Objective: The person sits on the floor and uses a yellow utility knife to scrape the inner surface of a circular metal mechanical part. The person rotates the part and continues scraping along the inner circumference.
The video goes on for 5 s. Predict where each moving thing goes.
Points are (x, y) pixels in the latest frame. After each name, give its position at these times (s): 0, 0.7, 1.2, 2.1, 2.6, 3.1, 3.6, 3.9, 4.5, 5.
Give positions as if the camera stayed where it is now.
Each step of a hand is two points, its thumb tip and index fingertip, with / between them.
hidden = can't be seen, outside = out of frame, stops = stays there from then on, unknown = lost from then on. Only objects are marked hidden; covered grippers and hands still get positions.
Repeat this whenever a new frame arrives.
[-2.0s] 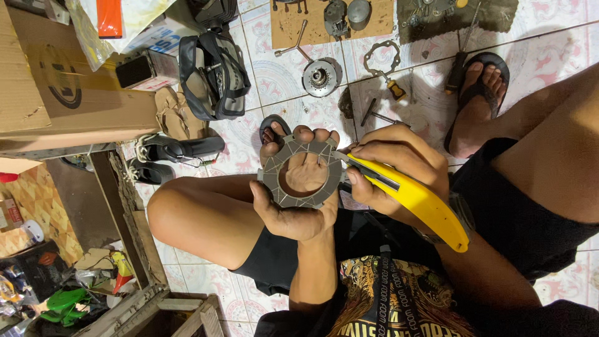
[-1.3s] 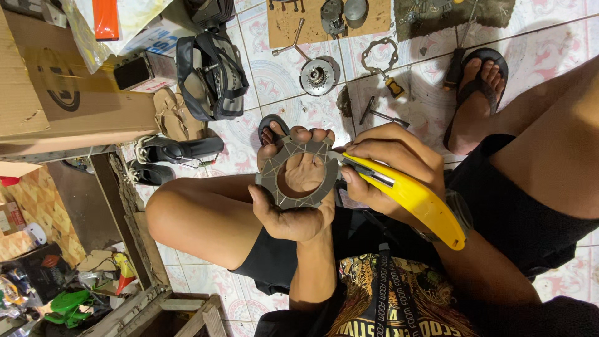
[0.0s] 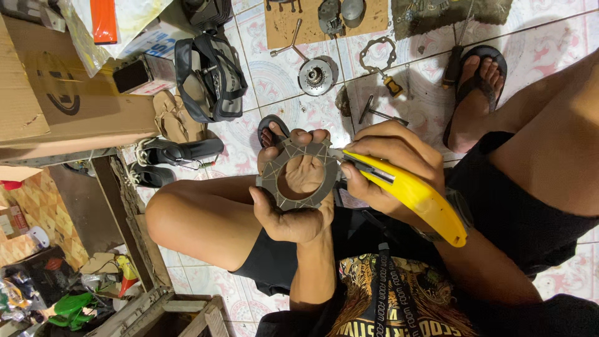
yellow utility knife: (408, 191) (408, 192) (406, 190) (407, 191) (406, 190) (408, 193) (411, 189) (409, 191) (415, 207) (375, 210)
left hand: (254, 193)/(277, 159) (254, 195)/(275, 161) (253, 194)/(275, 161) (254, 194)/(275, 160) (255, 194)/(275, 159) (256, 194)/(275, 159) (255, 192)/(277, 159) (257, 191)/(278, 160) (253, 187)/(273, 153) (245, 186)/(265, 150)
right hand: (346, 170)/(350, 152) (346, 169)/(352, 151) (345, 167)/(353, 149) (347, 168)/(354, 149) (346, 169)/(352, 151) (346, 169)/(354, 152) (350, 166)/(354, 150) (349, 168)/(355, 150) (377, 158)/(361, 144) (336, 149)/(324, 153)

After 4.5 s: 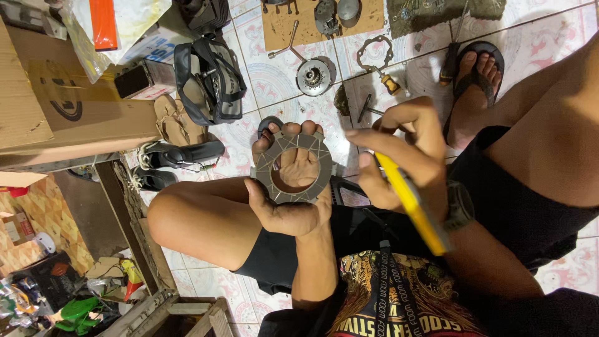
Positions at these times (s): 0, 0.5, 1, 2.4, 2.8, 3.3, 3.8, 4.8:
grooved metal clutch ring: (294, 168) (286, 168) (290, 163) (314, 152) (321, 154) (328, 156) stops
yellow utility knife: (410, 201) (371, 206) (408, 188) (428, 141) (425, 160) (423, 172) (402, 177) (403, 181)
left hand: (250, 185)/(268, 151) (242, 185)/(260, 148) (239, 178)/(263, 129) (275, 176)/(297, 110) (280, 163)/(311, 110) (284, 164)/(314, 118) (287, 164)/(324, 113) (277, 167)/(332, 117)
right hand: (371, 155)/(355, 141) (331, 146)/(318, 151) (354, 164)/(366, 152) (368, 147)/(377, 123) (360, 157)/(374, 131) (358, 158)/(375, 136) (343, 161)/(359, 143) (345, 162)/(362, 146)

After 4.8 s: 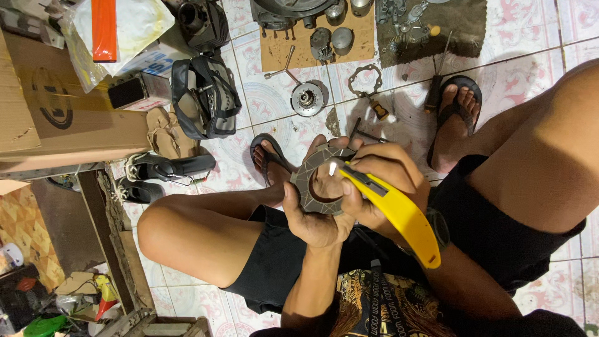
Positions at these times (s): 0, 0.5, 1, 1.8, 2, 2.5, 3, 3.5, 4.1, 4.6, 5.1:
yellow utility knife: (395, 206) (398, 212) (403, 212) (408, 203) (418, 206) (406, 209) (405, 211) (404, 213) (402, 217) (400, 218) (395, 219)
left hand: (275, 187)/(329, 142) (273, 195)/(327, 142) (288, 187)/(324, 138) (286, 189)/(318, 152) (275, 193)/(304, 154) (283, 192)/(315, 160) (287, 193)/(312, 165) (287, 196)/(311, 166) (287, 200)/(308, 165) (281, 199)/(310, 168) (271, 193)/(311, 155)
right hand: (342, 186)/(358, 172) (342, 191)/(356, 174) (349, 185)/(366, 173) (358, 175)/(374, 165) (362, 177)/(379, 167) (349, 182)/(367, 170) (353, 182)/(369, 169) (352, 181)/(368, 171) (350, 187)/(364, 177) (348, 183)/(364, 172) (347, 185)/(360, 169)

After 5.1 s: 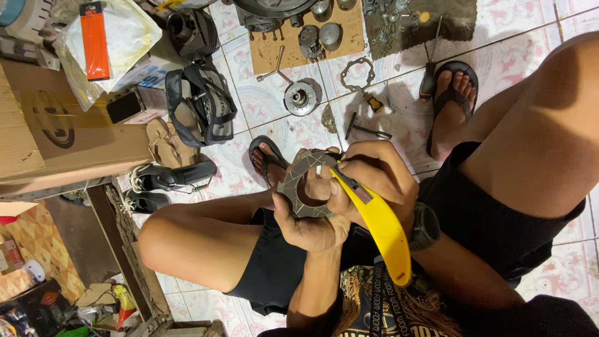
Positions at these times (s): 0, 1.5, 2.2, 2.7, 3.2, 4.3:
grooved metal clutch ring: (314, 183) (314, 183) (314, 183) (312, 183) (313, 185) (329, 173)
yellow utility knife: (378, 218) (381, 210) (382, 210) (388, 209) (384, 208) (393, 200)
left hand: (257, 199)/(293, 159) (270, 198)/(292, 167) (282, 197)/(295, 177) (259, 197)/(292, 170) (264, 202)/(289, 170) (282, 183)/(307, 142)
right hand: (329, 187)/(341, 170) (331, 182)/(344, 169) (331, 182)/(345, 173) (336, 183)/(350, 172) (334, 180)/(347, 171) (343, 173)/(355, 161)

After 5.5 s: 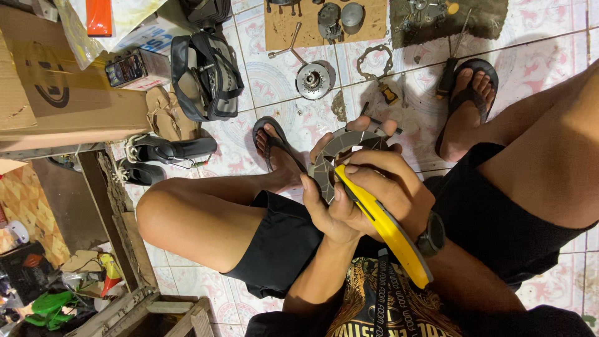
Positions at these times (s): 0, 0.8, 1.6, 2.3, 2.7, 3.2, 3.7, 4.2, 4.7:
grooved metal clutch ring: (350, 167) (349, 169) (349, 169) (350, 169) (354, 178) (364, 182) (352, 182) (346, 184) (347, 184)
yellow utility knife: (384, 223) (369, 227) (368, 224) (368, 225) (430, 184) (443, 172) (482, 175) (445, 174) (440, 181)
left hand: (306, 180)/(333, 146) (306, 178)/(330, 148) (307, 177)/(327, 149) (307, 177)/(324, 151) (312, 175)/(354, 153) (326, 170)/(350, 166) (307, 172)/(335, 172) (305, 172)/(332, 155) (306, 173)/(335, 164)
right hand: (334, 204)/(347, 174) (340, 186)/(346, 169) (335, 187)/(340, 169) (339, 185)/(344, 172) (387, 155)/(391, 140) (380, 147)/(390, 122) (406, 165)/(408, 134) (378, 169)/(384, 148) (374, 169)/(376, 149)

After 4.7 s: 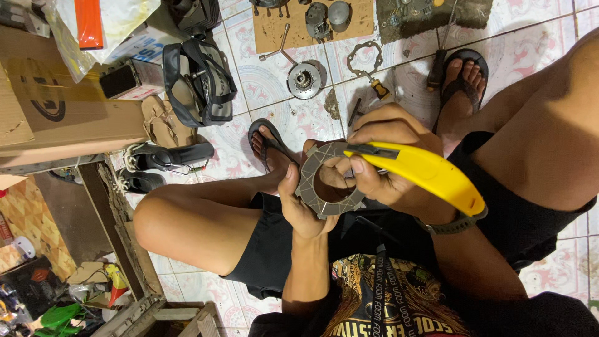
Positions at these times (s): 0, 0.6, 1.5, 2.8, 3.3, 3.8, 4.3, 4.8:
grooved metal clutch ring: (334, 179) (334, 179) (334, 178) (334, 178) (327, 178) (317, 171) (313, 173) (313, 174)
yellow utility knife: (418, 169) (415, 175) (404, 185) (414, 175) (432, 176) (420, 180) (410, 185) (398, 190)
left hand: (294, 171)/(321, 160) (292, 171)/(320, 159) (292, 170)/(321, 157) (296, 170)/(326, 158) (281, 177)/(331, 179) (270, 174)/(320, 169) (266, 176)/(314, 138) (267, 177)/(267, 131)
right hand: (353, 161)/(355, 142) (350, 166)/(352, 146) (345, 173)/(346, 156) (352, 164)/(354, 146) (370, 162)/(373, 141) (352, 165)/(355, 151) (347, 169)/(350, 150) (343, 169)/(341, 153)

